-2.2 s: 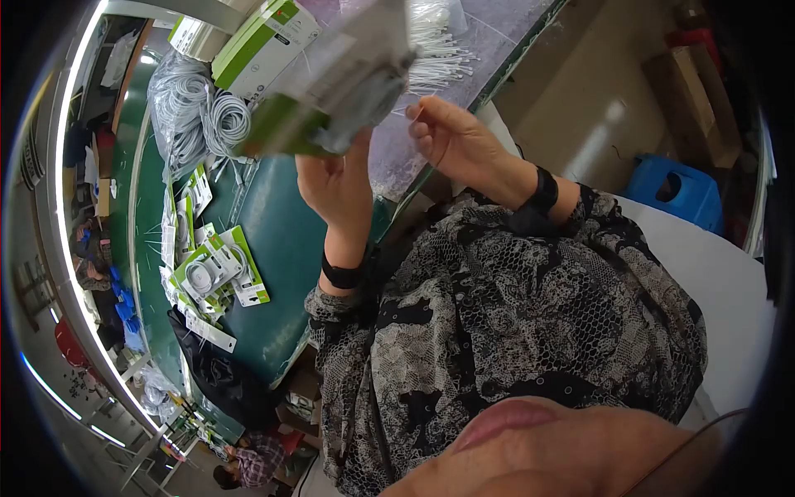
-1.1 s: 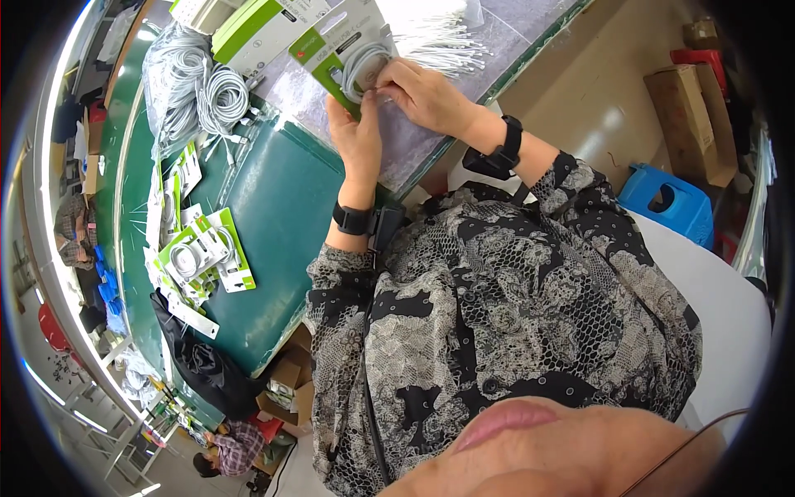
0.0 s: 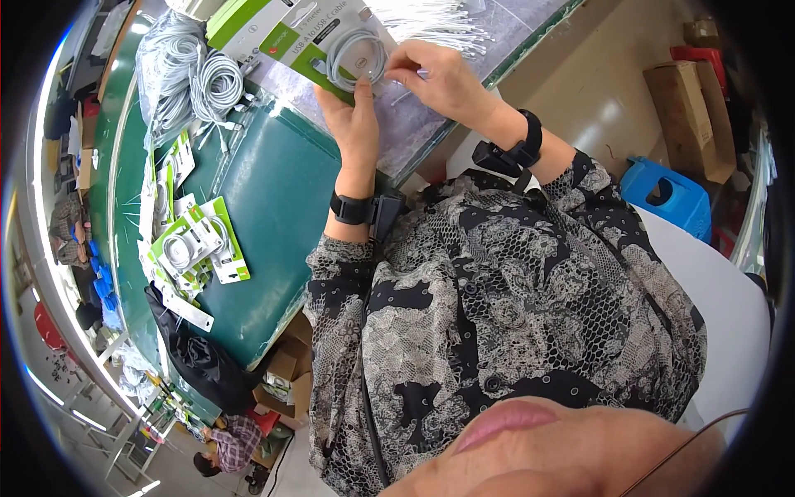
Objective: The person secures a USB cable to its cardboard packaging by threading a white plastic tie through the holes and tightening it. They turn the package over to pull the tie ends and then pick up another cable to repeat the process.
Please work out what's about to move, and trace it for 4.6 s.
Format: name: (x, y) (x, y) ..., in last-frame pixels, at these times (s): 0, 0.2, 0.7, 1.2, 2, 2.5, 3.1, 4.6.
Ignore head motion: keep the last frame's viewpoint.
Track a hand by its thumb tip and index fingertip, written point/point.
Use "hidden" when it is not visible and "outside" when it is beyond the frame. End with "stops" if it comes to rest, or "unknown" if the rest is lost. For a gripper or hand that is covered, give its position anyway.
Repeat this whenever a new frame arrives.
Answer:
green and white packaging card: (325, 45) (325, 45) (339, 49) (346, 47) (352, 46) (343, 49) (348, 55) (335, 62)
coiled gray USB cable: (356, 60) (354, 59) (361, 58) (366, 58) (367, 58) (364, 60) (366, 71) (346, 75)
left hand: (363, 78)/(337, 66) (362, 79)/(336, 70) (364, 83)/(341, 78) (365, 84)/(342, 76) (367, 86)/(344, 72) (367, 85)/(346, 78) (364, 91)/(343, 85) (356, 103)/(335, 81)

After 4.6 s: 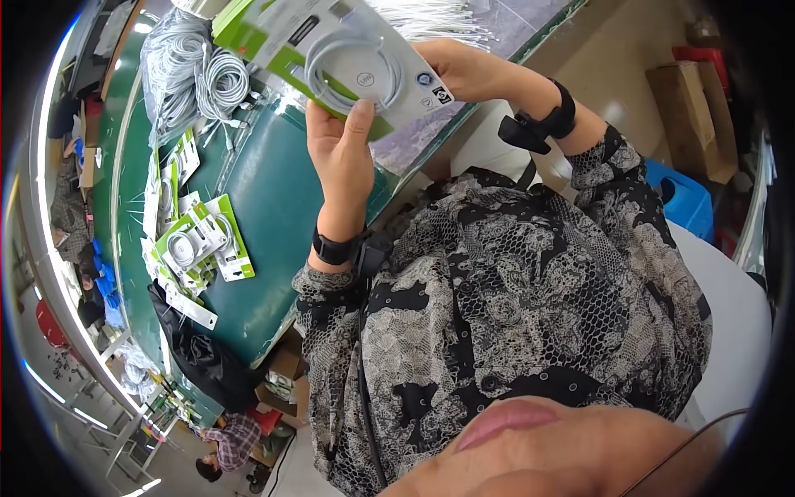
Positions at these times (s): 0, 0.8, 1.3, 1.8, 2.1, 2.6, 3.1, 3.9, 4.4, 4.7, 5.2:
green and white packaging card: (342, 60) (311, 63) (306, 83) (310, 98) (301, 97) (306, 105) (300, 111) (278, 114) (293, 114) (318, 118) (304, 105)
coiled gray USB cable: (353, 72) (323, 70) (332, 101) (336, 111) (348, 116) (343, 112) (328, 109) (304, 110) (316, 110) (349, 127) (345, 126)
left hand: (362, 100)/(342, 78) (319, 93)/(304, 75) (327, 124)/(321, 114) (329, 124)/(323, 120) (343, 111)/(326, 118) (349, 116)/(330, 114) (324, 124)/(316, 118) (277, 152)/(287, 124) (306, 143)/(305, 120) (320, 139)/(320, 120) (337, 126)/(329, 129)
right hand: (405, 77)/(386, 72) (385, 75)/(369, 58) (309, 73)/(294, 66) (316, 94)/(313, 86) (300, 116)/(303, 89) (301, 109)/(307, 104) (290, 105)/(280, 92) (318, 147)/(296, 136) (332, 135)/(312, 125) (321, 123)/(311, 116) (306, 117)/(313, 106)

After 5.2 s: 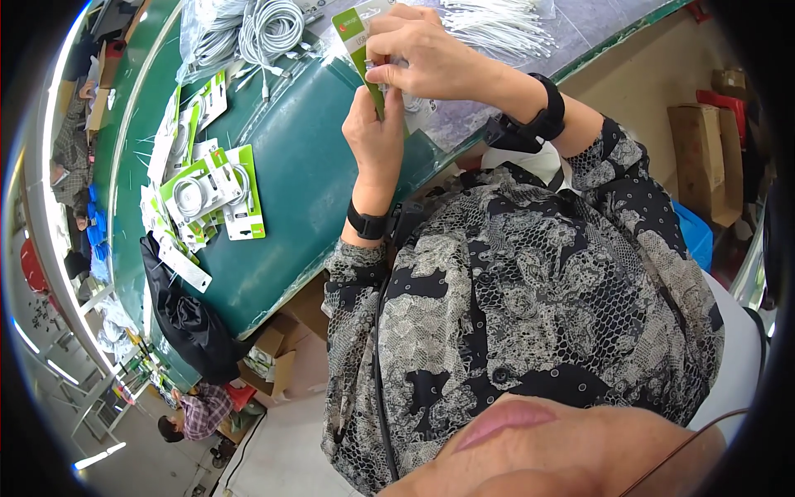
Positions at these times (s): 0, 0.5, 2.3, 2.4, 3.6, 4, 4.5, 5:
green and white packaging card: (373, 60) (389, 58) (352, 66) (351, 63) (185, 124) stops
coiled gray USB cable: (400, 94) (414, 94) (371, 82) (370, 83) (187, 124) stops
coiled gray USB cable: hidden hidden hidden hidden hidden (268, 29) (259, 16) outside
left hand: (396, 91)/(386, 93) (413, 96)/(394, 101) (365, 104)/(355, 106) (367, 102)/(357, 105) (205, 129)/(212, 115) (261, 41)/(245, 40) (259, 42)/(245, 31) (367, 23)/(376, 2)
right hand: (371, 73)/(379, 64) (387, 69)/(401, 62) (353, 64)/(362, 40) (349, 66)/(359, 43) (409, 47)/(402, 46) (405, 49)/(400, 48) (397, 45)/(390, 41) outside

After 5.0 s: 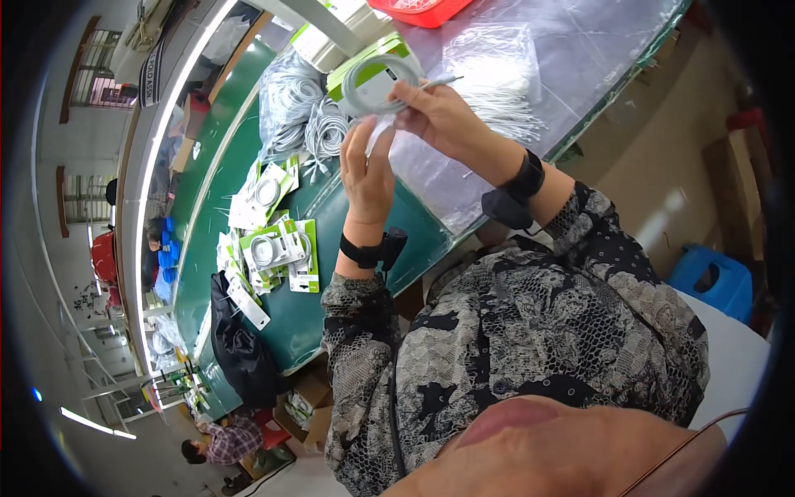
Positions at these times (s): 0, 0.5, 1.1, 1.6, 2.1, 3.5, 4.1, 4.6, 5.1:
coiled gray USB cable: (379, 84) (387, 128) (402, 146) (419, 142) (421, 126) (433, 157) (443, 151) (443, 148) (446, 159)
left hand: (381, 145)/(381, 131) (372, 149)/(379, 121) (364, 177)/(389, 158) (390, 163)/(428, 138) (366, 156)/(400, 129) (398, 165)/(418, 160) (421, 156)/(435, 148) (432, 154)/(442, 158) (444, 163)/(448, 170)
right hand: (396, 100)/(387, 105) (432, 133)/(410, 134) (452, 140)/(420, 152) (454, 121)/(431, 130) (456, 109)/(431, 120) (463, 134)/(438, 137) (470, 130)/(457, 149) (456, 133)/(453, 141) (450, 153)/(451, 155)

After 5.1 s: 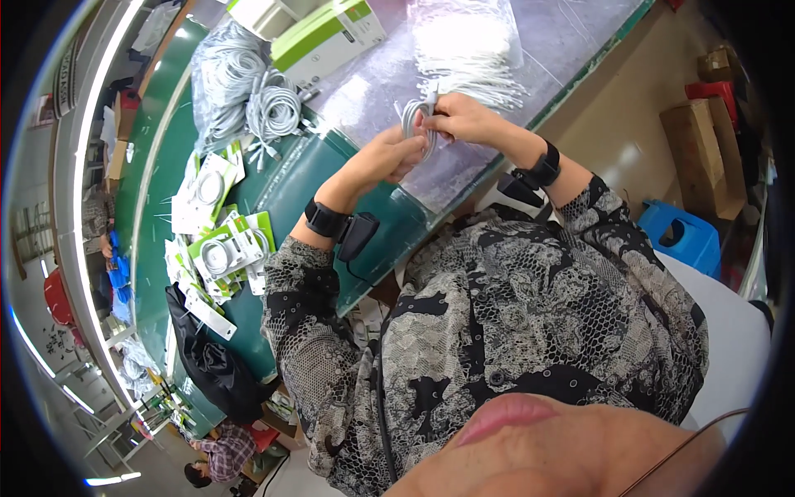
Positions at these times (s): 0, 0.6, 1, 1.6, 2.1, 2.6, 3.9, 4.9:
coiled gray USB cable: (419, 128) (392, 46) (362, 46) (344, 76) (368, 90) (370, 87) (397, 108) (366, 108)
green and white packaging card: hidden (321, 55) (333, 63) (346, 80) (364, 93) (367, 94) (381, 114) (376, 111)
left hand: (419, 134)/(423, 141) (284, 57)/(265, 46) (303, 62)/(305, 55) (343, 89)/(339, 75) (363, 108)/(375, 89) (373, 109)/(378, 92) (406, 126)/(393, 102) (367, 122)/(363, 104)
right hand: (423, 121)/(422, 123) (414, 49)/(402, 52) (382, 50)/(381, 54) (419, 66)/(424, 49) (415, 97)/(411, 91) (412, 116)/(409, 110) (420, 126)/(387, 93) (434, 112)/(436, 100)

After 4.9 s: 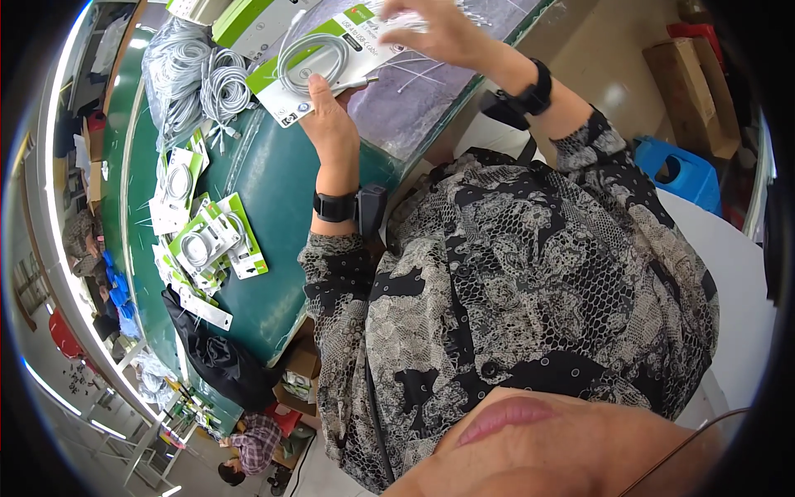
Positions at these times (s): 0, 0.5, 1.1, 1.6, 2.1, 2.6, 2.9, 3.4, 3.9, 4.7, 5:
coiled gray USB cable: (312, 63) (294, 65) (308, 37) (336, 38) (300, 34) (311, 8) hidden hidden hidden hidden hidden
green and white packaging card: (323, 65) (310, 64) (320, 37) (345, 44) (323, 31) (316, 1) (309, 2) outside (299, 1) stops
white plastic tie: (416, 78) (415, 79) (381, 69) (376, 43) (385, 60) (379, 33) (367, 27) (374, 24) (357, 34) stops
left hand: (314, 77)/(309, 61) (300, 74)/(291, 60) (309, 44)/(316, 30) (342, 52)/(353, 42) (306, 48)/(324, 37) (304, 39)/(324, 23) (299, 43)/(315, 26) (301, 42)/(319, 24) (294, 44)/(309, 27) stops
right hand: (382, 52)/(382, 39) (424, 65)/(427, 58) (408, 61)/(405, 52) (384, 38)/(385, 32) (405, 94)/(405, 93) (407, 34)/(416, 23) (420, 25)/(428, 22) (417, 35)/(429, 27) (408, 38)/(415, 29) (380, 47)/(388, 34) (377, 49)/(382, 36)

